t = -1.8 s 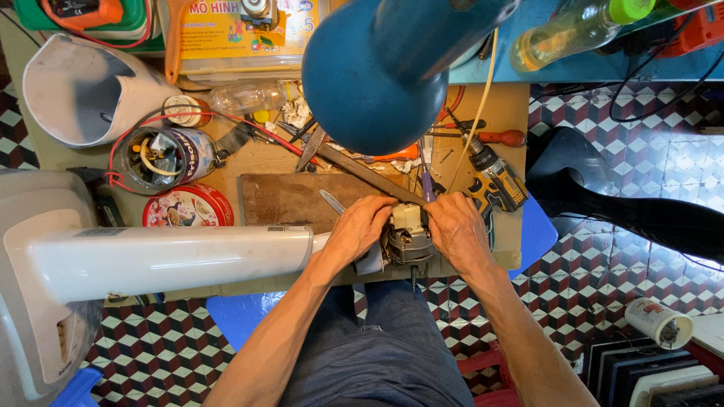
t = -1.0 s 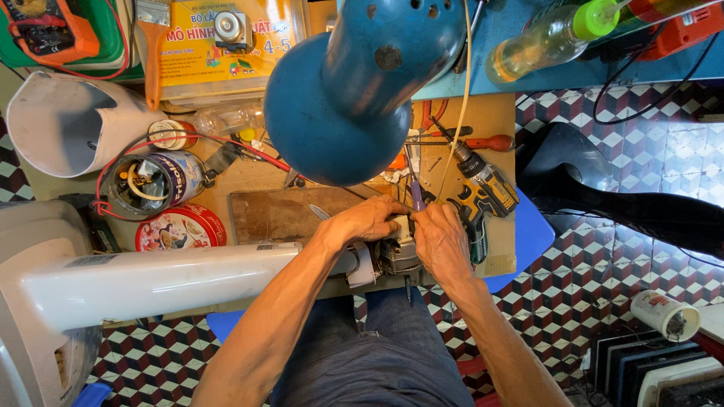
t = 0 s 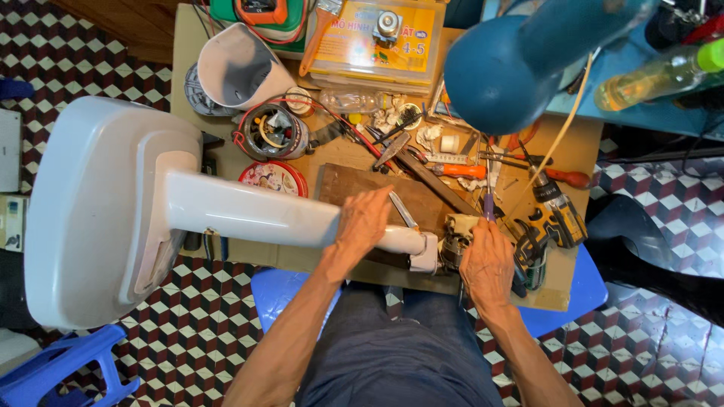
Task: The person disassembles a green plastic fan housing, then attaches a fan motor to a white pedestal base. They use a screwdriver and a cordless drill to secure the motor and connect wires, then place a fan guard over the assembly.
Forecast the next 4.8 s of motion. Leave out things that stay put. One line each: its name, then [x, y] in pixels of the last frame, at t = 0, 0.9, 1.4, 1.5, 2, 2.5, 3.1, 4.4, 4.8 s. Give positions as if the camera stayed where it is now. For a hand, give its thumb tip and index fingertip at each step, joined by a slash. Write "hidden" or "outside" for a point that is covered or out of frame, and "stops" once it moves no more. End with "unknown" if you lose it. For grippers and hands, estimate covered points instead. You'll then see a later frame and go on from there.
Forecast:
white plastic fan motor cover: [241, 68] [241, 68] [241, 68] [241, 68] [241, 68] [241, 68] [241, 68] [236, 57] [236, 53]
left hand: [389, 206]/[389, 186] [392, 227]/[395, 214] [397, 228]/[400, 214] [400, 227]/[403, 213] [435, 213]/[420, 216] [423, 212]/[410, 214] [432, 209]/[426, 211] [203, 74]/[211, 74] [197, 74]/[192, 58]
right hand: [473, 243]/[477, 222] [485, 244]/[493, 227] [505, 254]/[508, 240] [505, 255]/[507, 242] [496, 277]/[495, 269] [493, 274]/[489, 267] [492, 265]/[490, 257] [367, 174]/[370, 172] [359, 165]/[362, 164]

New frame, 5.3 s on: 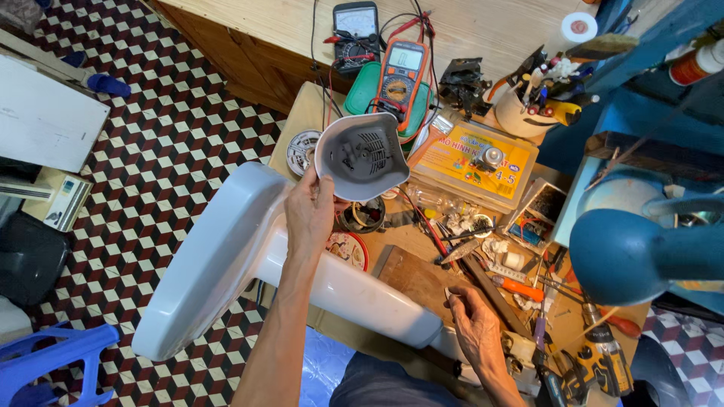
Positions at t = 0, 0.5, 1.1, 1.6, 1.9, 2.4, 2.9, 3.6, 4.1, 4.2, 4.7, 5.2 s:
white plastic fan motor cover: [362, 156] [425, 261] [425, 256] [428, 252] [429, 250] [416, 247] [424, 250] [417, 248] [444, 253] [438, 247] [418, 238] [424, 233]
left hand: [327, 175]/[329, 157] [393, 263]/[394, 255] [403, 273]/[400, 256] [409, 275]/[406, 257] [410, 274]/[405, 256] [400, 274]/[393, 257] [403, 271]/[400, 250] [393, 267]/[386, 244] [416, 270]/[407, 243] [412, 265]/[402, 242] [397, 259]/[394, 238] [405, 259]/[400, 236]
right hand: [453, 296]/[451, 290] [494, 326]/[491, 319] [628, 363]/[605, 358] [597, 378]/[589, 373] outside/[615, 404] [597, 394]/[597, 388] [572, 359]/[573, 342] [460, 312]/[467, 304] [480, 289]/[484, 285] [486, 292]/[491, 289] outside [557, 365]/[552, 369]

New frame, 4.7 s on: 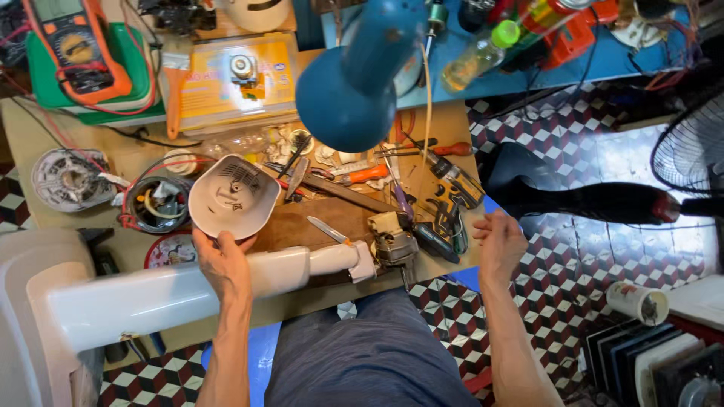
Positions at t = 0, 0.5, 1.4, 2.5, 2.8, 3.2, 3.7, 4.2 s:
white plastic fan motor cover: [234, 199] [237, 189] [247, 192] [246, 197] [252, 196] [261, 198] [255, 201] [259, 195]
yellow and black cordless drill: [455, 188] [462, 186] [484, 124] [452, 139] stops
long metal tweezers: hidden hidden hidden hidden hidden hidden [376, 203] [329, 207]
left hand: [225, 233]/[212, 215] [238, 226]/[220, 208] [246, 228]/[233, 211] [239, 230]/[224, 214] [241, 229]/[230, 217] [247, 230]/[240, 217] [244, 233]/[234, 221] [249, 226]/[235, 214]
right hand: [495, 213]/[483, 217] [438, 216]/[440, 220] [471, 159]/[478, 154] [397, 194]/[401, 199] [388, 185]/[394, 181] [407, 157]/[409, 160] [382, 172]/[368, 175] [337, 221]/[340, 213]

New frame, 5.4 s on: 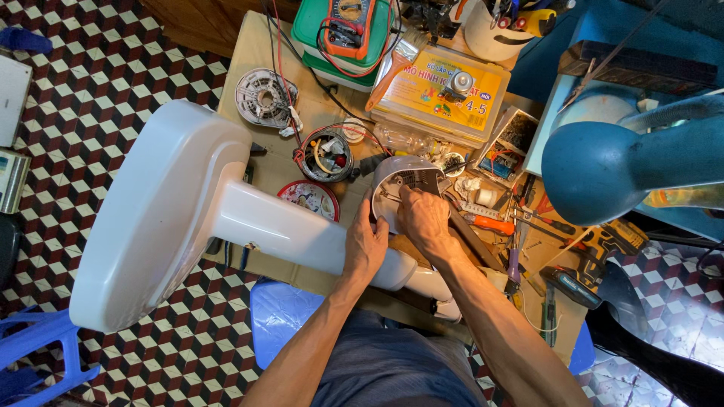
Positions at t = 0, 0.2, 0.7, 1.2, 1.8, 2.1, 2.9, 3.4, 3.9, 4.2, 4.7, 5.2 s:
white plastic fan motor cover: [405, 190] [405, 190] [405, 189] [316, 153] [275, 56] [288, 80] [295, 71] stops
long metal tweezers: [398, 200] [396, 201] [402, 201] [436, 205] [421, 226] [430, 231] [442, 270] [464, 290] [506, 296] [522, 309] [507, 321] [516, 285]
left hand: [381, 218]/[369, 189] [382, 219]/[368, 190] [380, 217]/[368, 187] [291, 195]/[289, 171] [259, 90]/[243, 73] [274, 104]/[257, 89] [437, 250]/[439, 231] [432, 234]/[432, 230] [441, 242]/[437, 240] [460, 259]/[460, 253] [465, 263]/[462, 258] [450, 253]/[447, 248]
right hand: [405, 206]/[407, 203] [404, 203]/[404, 202] [409, 210]/[415, 208] [450, 229]/[454, 224] [430, 243]/[435, 245] [437, 244]/[442, 241] [459, 305]/[468, 311] [476, 317]/[486, 311] [527, 328]/[512, 329] [538, 342]/[522, 331] [520, 341]/[505, 331] [526, 301]/[536, 299]

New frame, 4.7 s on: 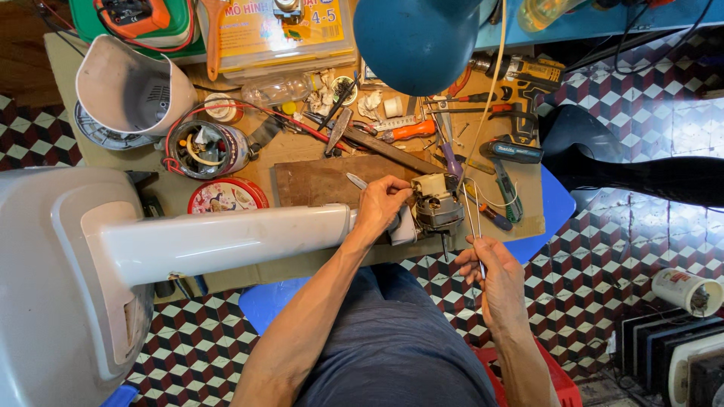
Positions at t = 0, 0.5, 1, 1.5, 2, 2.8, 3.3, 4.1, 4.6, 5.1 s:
long metal tweezers: [474, 224] [474, 183] stops
left hand: [408, 191]/[406, 187] [387, 190]/[385, 185] [392, 186]/[391, 184] [398, 191]/[402, 189] [399, 188]/[403, 187] [406, 187]/[404, 178] [406, 187]/[409, 182] [414, 191]/[412, 179] stops
right hand: [482, 240]/[468, 236] [482, 196]/[491, 189] [426, 236]/[420, 234] [428, 237]/[423, 233] [424, 224]/[422, 221] [426, 218]/[426, 219] stops

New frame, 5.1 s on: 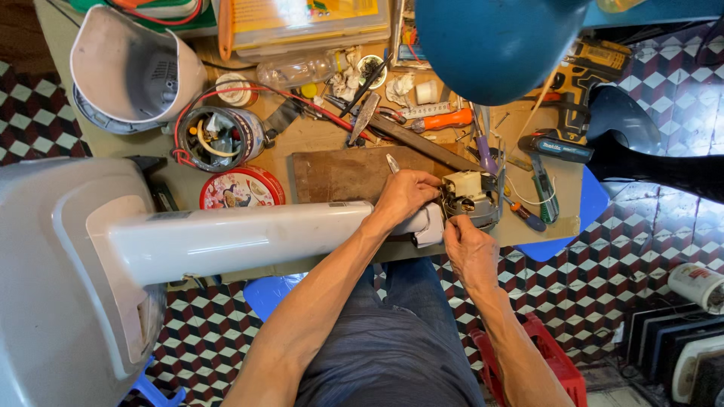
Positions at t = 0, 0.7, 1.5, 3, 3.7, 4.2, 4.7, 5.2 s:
right hand: [450, 223]/[450, 223] [453, 222]/[457, 223] [450, 221]/[451, 221] [448, 215]/[448, 212] [456, 214]/[454, 210] [465, 196]/[474, 186] [461, 216]/[476, 189] [461, 214]/[477, 187]

